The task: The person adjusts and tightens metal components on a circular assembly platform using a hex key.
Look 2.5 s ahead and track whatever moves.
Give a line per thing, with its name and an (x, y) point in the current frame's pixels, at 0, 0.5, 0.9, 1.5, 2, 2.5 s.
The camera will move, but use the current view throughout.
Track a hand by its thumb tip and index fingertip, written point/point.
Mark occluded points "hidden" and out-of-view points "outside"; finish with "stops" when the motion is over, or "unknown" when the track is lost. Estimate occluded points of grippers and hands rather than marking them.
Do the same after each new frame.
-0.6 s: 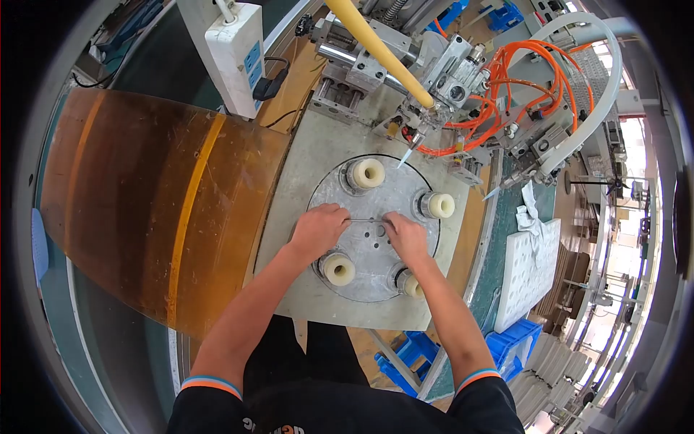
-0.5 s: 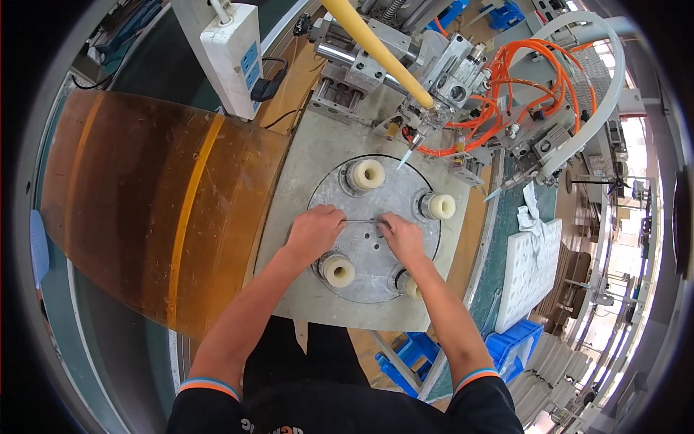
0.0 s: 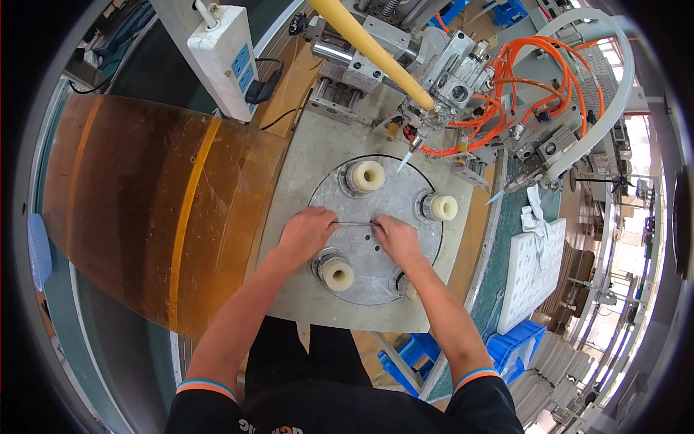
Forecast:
metal hex key: (351, 224) (354, 213) (351, 209) (351, 214) (377, 224) (363, 224)
left hand: (336, 227)/(332, 224) (341, 212)/(338, 209) (335, 204)/(333, 199) (333, 209)/(330, 200) (362, 232)/(360, 227) (343, 229)/(342, 225)
right hand: (377, 227)/(379, 223) (377, 225)/(381, 222) (375, 224)/(380, 221) (374, 227)/(377, 222) (401, 223)/(403, 218) (392, 225)/(392, 221)

